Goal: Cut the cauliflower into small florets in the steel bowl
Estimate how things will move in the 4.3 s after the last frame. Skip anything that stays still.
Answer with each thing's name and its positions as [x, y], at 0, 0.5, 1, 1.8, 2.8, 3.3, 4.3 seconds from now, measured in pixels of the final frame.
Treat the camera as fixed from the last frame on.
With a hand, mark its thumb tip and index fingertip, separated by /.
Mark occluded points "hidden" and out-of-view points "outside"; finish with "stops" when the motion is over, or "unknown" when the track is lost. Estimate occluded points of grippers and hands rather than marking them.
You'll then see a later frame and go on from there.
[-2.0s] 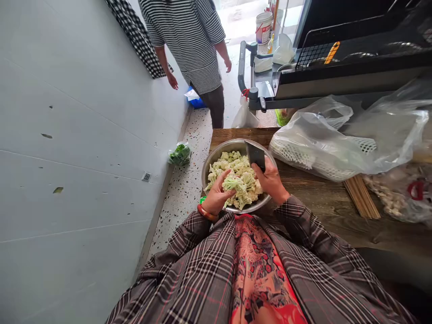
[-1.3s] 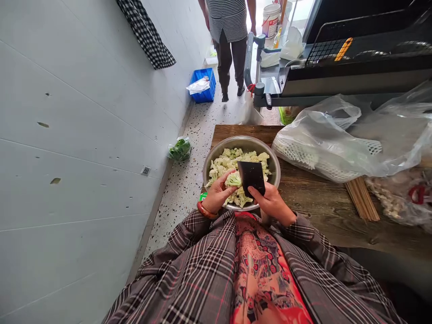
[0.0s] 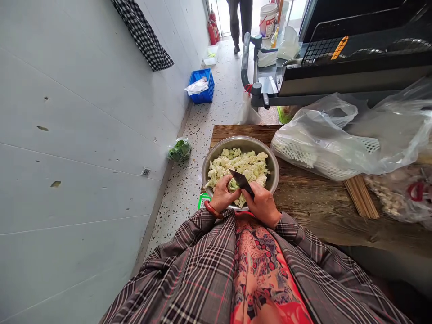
cleaver with wooden handle: [243, 184] [245, 184] [242, 184] [257, 167] [249, 179] [244, 186] [243, 192]
cauliflower piece: hidden hidden hidden hidden [225, 180] [227, 180] [234, 190]
left hand: [242, 189]/[239, 178] [243, 191]/[241, 179] [242, 190]/[239, 181] [227, 178]/[227, 176] [227, 185]/[226, 170] [230, 186]/[231, 171] [241, 197]/[243, 185]
right hand: [244, 190]/[243, 192] [245, 192]/[243, 192] [243, 193]/[243, 196] [256, 172]/[254, 176] unknown

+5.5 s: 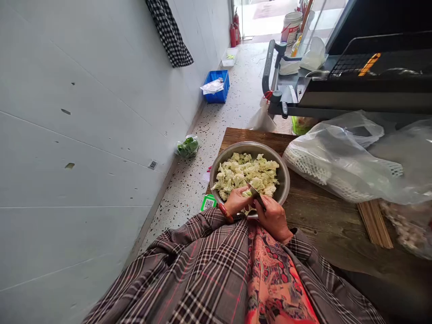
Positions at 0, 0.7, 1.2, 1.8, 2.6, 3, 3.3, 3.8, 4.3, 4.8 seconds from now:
cleaver with wooden handle: [257, 196] [267, 181] [252, 191] [281, 168] [295, 184] [289, 185] [288, 186] [277, 195] [271, 201] [270, 201]
cauliflower piece: hidden hidden hidden [234, 152] [233, 160] [248, 174] [253, 182] [251, 185] [249, 190] [251, 194]
left hand: [259, 199]/[256, 192] [247, 190]/[244, 188] [250, 193]/[246, 191] [235, 155]/[231, 147] [232, 163]/[232, 157] [250, 181]/[251, 168] [255, 190]/[260, 177] [254, 192]/[255, 176] [249, 197]/[256, 181] [253, 202]/[260, 187]
right hand: [256, 203]/[252, 195] [260, 189]/[260, 194] [250, 191]/[244, 185] [273, 171]/[269, 171] [287, 185]/[282, 184] [281, 189]/[272, 188] [279, 193]/[270, 192] [271, 204]/[266, 208] [267, 210]/[262, 207] [268, 211]/[261, 205]

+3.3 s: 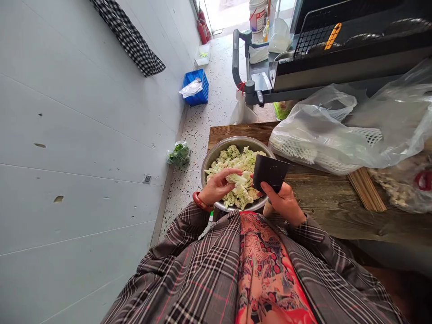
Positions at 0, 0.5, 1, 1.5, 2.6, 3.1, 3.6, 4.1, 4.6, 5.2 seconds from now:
cleaver with wooden handle: [270, 176] [261, 186] [255, 193] [255, 194] [248, 199] [246, 192] [252, 187] [266, 179] [245, 163] [276, 180]
cauliflower piece: [236, 179] [234, 182] [234, 187] [237, 191] [238, 196] [239, 195] [238, 190] [236, 188] [220, 176] hidden
left hand: [238, 186]/[242, 173] [237, 189]/[237, 173] [235, 194]/[240, 177] [240, 199]/[244, 182] [235, 201]/[245, 186] [242, 202]/[246, 187] [243, 197]/[243, 183] [237, 190]/[235, 183] [220, 175]/[219, 170] unknown
right hand: [261, 185]/[256, 185] [256, 197]/[254, 201] [253, 204]/[248, 202] [253, 204]/[248, 200] [248, 208]/[240, 199] [247, 201]/[242, 190] [248, 197]/[246, 195] [257, 184]/[258, 191] [242, 172]/[243, 170] [274, 178]/[268, 175]

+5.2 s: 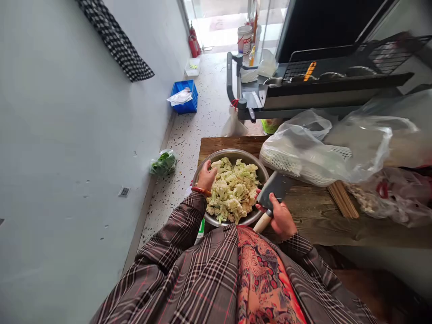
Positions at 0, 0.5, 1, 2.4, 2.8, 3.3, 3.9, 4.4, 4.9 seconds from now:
cleaver with wooden handle: [272, 193] [275, 191] [276, 192] [229, 205] [249, 195] [257, 188] [250, 202] [247, 207] [243, 204]
cauliflower piece: hidden hidden [251, 167] [220, 203] [233, 201] hidden hidden hidden hidden
right hand: [270, 192]/[264, 189] [273, 192]/[262, 190] [274, 193]/[264, 190] [243, 208]/[233, 200] [250, 200]/[244, 196] [256, 200]/[257, 209] [253, 212]/[255, 220] [250, 217]/[251, 222] [247, 215]/[241, 206]

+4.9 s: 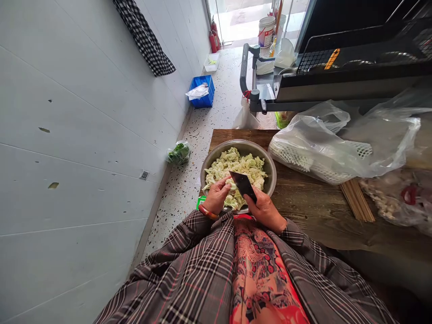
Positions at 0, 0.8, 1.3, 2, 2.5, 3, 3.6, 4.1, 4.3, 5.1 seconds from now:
cleaver with wooden handle: [243, 186] [236, 189] [240, 185] [264, 166] [286, 179] [278, 181] [275, 178] [259, 169] [260, 176] [257, 168]
right hand: [246, 197]/[241, 189] [240, 198]/[235, 187] [242, 195]/[237, 185] [260, 173]/[258, 171] [280, 179]/[275, 179] [275, 182]/[267, 183] [271, 181]/[263, 182] [256, 172]/[253, 171] [259, 175]/[254, 177] [253, 171]/[250, 170]

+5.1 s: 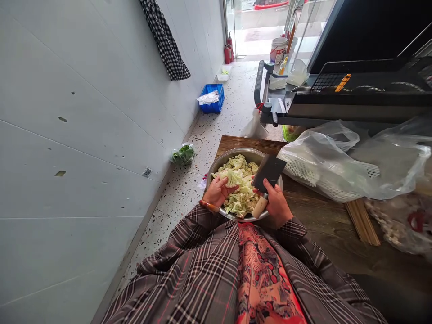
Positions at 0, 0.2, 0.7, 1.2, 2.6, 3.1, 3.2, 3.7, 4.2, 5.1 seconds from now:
cleaver with wooden handle: [268, 176] [262, 181] [259, 186] [251, 191] [256, 189] [268, 185] [267, 185] [257, 186] [251, 192] [246, 198]
cauliflower piece: [232, 178] [237, 181] [236, 181] [234, 182] [240, 187] [231, 187] [232, 187] [233, 185] [234, 184] [232, 188]
left hand: [230, 178]/[230, 173] [235, 183]/[235, 176] [237, 185]/[236, 173] [239, 186]/[235, 172] [245, 192]/[243, 180] [232, 188]/[232, 180] [232, 190]/[232, 181] [238, 192]/[236, 183] [238, 190]/[238, 179] [237, 191]/[240, 183]
right hand: [264, 180]/[260, 178] [257, 187]/[253, 191] [256, 197]/[254, 202] [254, 203]/[246, 191] [255, 198]/[254, 203] [264, 189]/[260, 192] [262, 188]/[258, 192] [256, 195]/[255, 200] [252, 202]/[245, 196] [249, 209]/[241, 198]

